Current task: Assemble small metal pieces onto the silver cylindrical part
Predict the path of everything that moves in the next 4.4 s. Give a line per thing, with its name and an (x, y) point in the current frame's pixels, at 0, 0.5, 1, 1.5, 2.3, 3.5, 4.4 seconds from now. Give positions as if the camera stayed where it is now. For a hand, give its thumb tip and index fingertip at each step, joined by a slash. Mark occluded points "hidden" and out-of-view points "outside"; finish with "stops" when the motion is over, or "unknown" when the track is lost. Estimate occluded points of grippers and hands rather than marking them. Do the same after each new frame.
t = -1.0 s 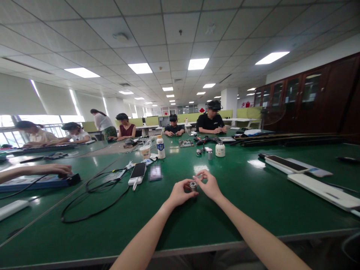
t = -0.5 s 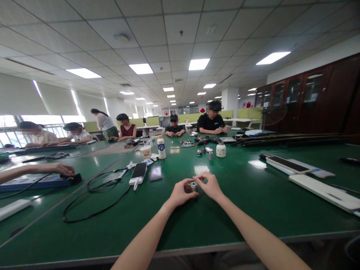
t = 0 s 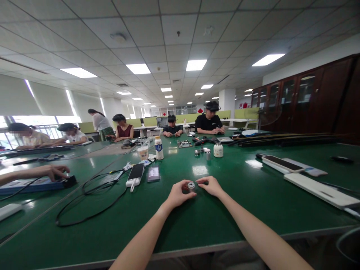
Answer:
right hand: (199, 183)/(196, 180) (192, 183)/(188, 184) (195, 176)/(194, 177) (195, 177)/(195, 176) (192, 181)/(192, 179) (196, 173)/(196, 181) (199, 181)/(200, 180)

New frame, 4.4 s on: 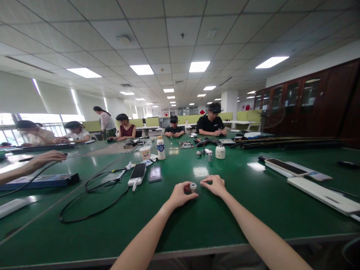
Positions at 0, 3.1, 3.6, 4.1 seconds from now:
right hand: (201, 182)/(201, 181) (196, 181)/(190, 182) stops

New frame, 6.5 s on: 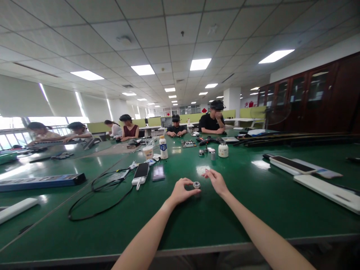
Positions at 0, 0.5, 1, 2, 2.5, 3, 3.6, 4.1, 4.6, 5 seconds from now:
right hand: (204, 172)/(203, 179) (199, 179)/(201, 171) (206, 184)/(205, 177) (196, 183)/(196, 177) (201, 175)/(198, 176) (196, 183)/(196, 181) (206, 182)/(208, 179) (197, 183)/(196, 182) (199, 176)/(195, 172) (214, 164)/(207, 173)

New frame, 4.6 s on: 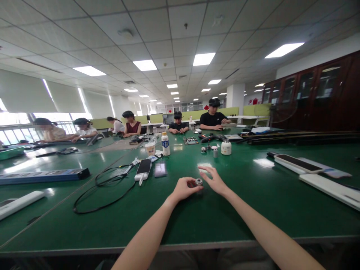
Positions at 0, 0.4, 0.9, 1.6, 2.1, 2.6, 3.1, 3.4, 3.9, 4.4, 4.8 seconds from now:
left hand: (202, 188)/(200, 185) (203, 188)/(200, 184) (202, 186)/(199, 179) (188, 175)/(187, 174) (189, 180)/(187, 175) (195, 175)/(195, 176) (200, 179)/(201, 178) (201, 179)/(201, 180) (192, 173)/(198, 178) (194, 173)/(196, 178) (198, 177)/(199, 177)
right hand: (201, 173)/(198, 169) (217, 162)/(209, 170) (202, 171)/(199, 171) (205, 168)/(198, 177) (206, 168)/(199, 176) (205, 169)/(199, 177) (203, 171)/(198, 178) (200, 192)/(197, 181) (198, 193)/(197, 184) stops

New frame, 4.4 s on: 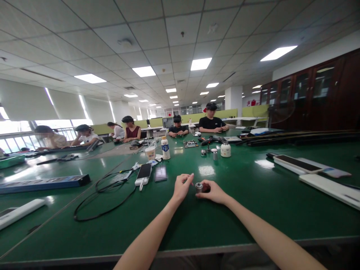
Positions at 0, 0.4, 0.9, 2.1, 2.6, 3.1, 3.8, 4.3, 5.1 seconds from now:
left hand: (194, 177)/(196, 182) (198, 181)/(198, 180) (191, 185)/(189, 184) (199, 184)/(196, 179) (188, 187)/(186, 181) (199, 182)/(197, 178) (198, 179)/(197, 176) (194, 176)/(192, 174) (189, 185)/(187, 181)

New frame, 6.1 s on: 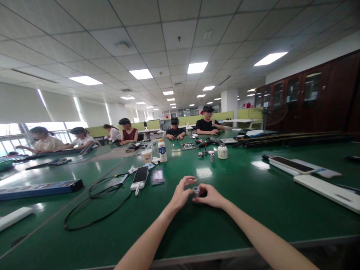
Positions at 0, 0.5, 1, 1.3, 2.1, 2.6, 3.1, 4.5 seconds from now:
left hand: (194, 190)/(195, 179) (199, 199)/(193, 180) (198, 199)/(194, 181) (199, 199)/(194, 182) (199, 199)/(196, 185) stops
right hand: (195, 202)/(195, 193) (202, 180)/(197, 188) (196, 187)/(197, 181) (205, 183)/(205, 178) (197, 186)/(195, 181) (200, 181)/(200, 175) (201, 179)/(203, 174) (197, 187)/(196, 182)

